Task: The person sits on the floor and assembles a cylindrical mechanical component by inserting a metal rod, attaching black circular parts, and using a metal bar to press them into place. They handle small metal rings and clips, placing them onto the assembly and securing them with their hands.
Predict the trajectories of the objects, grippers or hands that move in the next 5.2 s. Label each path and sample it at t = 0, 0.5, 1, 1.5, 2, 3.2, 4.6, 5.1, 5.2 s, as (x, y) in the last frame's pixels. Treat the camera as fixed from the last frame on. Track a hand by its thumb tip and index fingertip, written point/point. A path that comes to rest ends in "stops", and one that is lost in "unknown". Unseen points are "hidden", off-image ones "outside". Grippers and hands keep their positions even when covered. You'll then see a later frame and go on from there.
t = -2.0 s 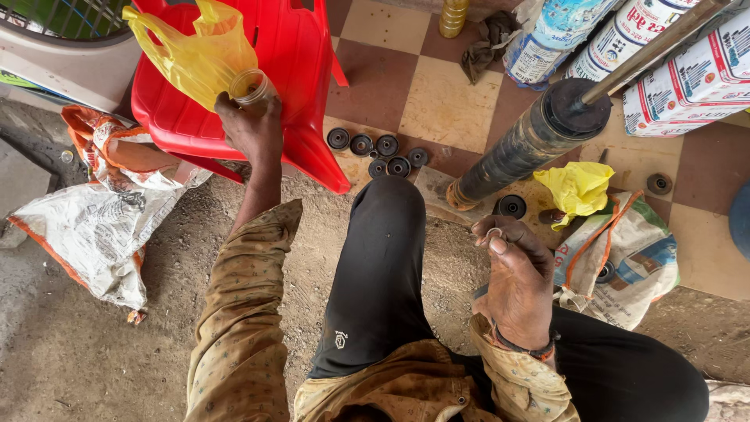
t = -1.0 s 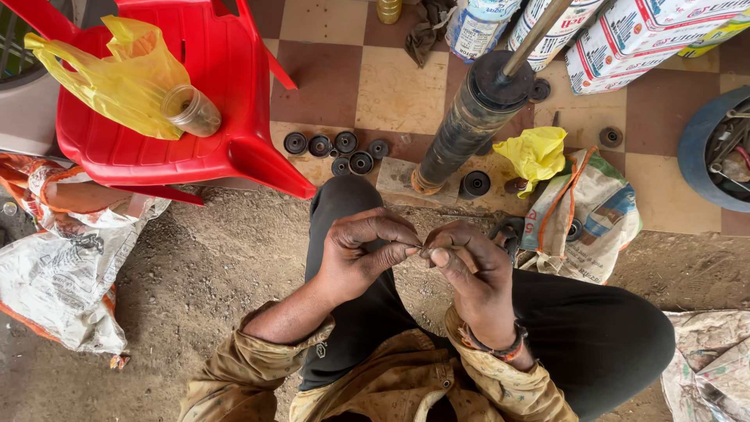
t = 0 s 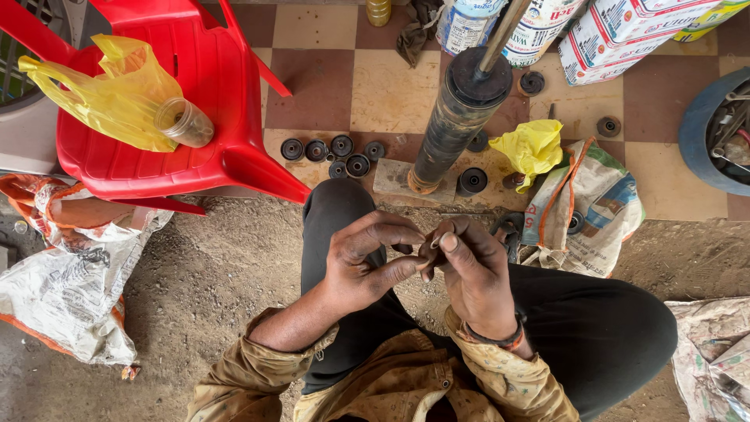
large black rubber disc: (479, 76) (479, 76) (479, 76) (480, 71) outside (484, 2) (488, 13) (477, 7) (476, 7)
small metal ring: (431, 246) (451, 252) (451, 251) (494, 228) (589, 111) outside outside outside outside
left hand: (422, 268)/(417, 240) (445, 271)/(447, 248) (447, 268)/(447, 245) (479, 84)/(472, 49) outside (469, 17)/(460, 3) (473, 26)/(463, 8) (464, 22)/(455, 3) (463, 21)/(455, 2)
right hand: (454, 240)/(438, 240) (459, 245)/(448, 256) (466, 242)/(453, 249) (512, 230)/(504, 228) (601, 121)/(595, 116) outside outside outside outside

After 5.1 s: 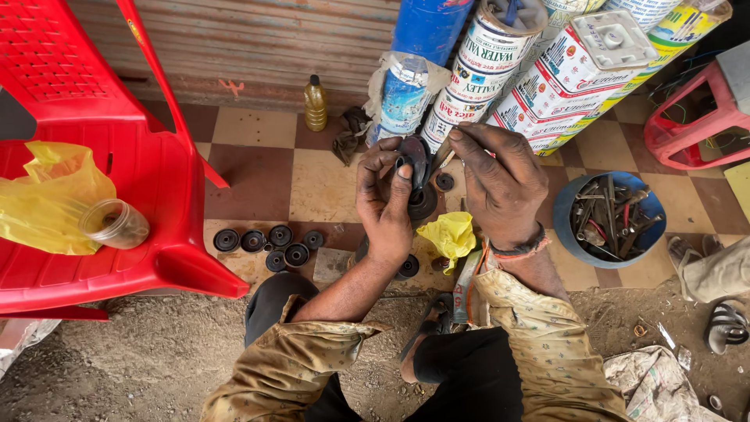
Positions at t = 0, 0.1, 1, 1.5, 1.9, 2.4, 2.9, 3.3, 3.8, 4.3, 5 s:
large black rubber disc: (414, 162) (413, 162) (412, 162) (400, 160) (394, 159) (389, 160) (394, 162) (391, 158) (478, 140) (480, 135) (476, 146)
left hand: (406, 171)/(397, 157) (405, 170)/(397, 157) (401, 172)/(395, 158) (391, 168)/(387, 157) (385, 168)/(381, 156) (379, 166)/(375, 155) (383, 166)/(379, 157) (383, 162)/(375, 152) (467, 143)/(464, 127) (469, 136)/(484, 116) (471, 146)/(472, 126)
right hand: (462, 152)/(453, 134) (462, 153)/(451, 133) (451, 156)/(494, 95) (457, 164)/(514, 110) (447, 173)/(490, 119) (434, 185)/(438, 161) (450, 181)/(455, 163) (463, 201)/(466, 184) (492, 203)/(493, 192) (489, 207)/(490, 198) (495, 213)/(496, 204)

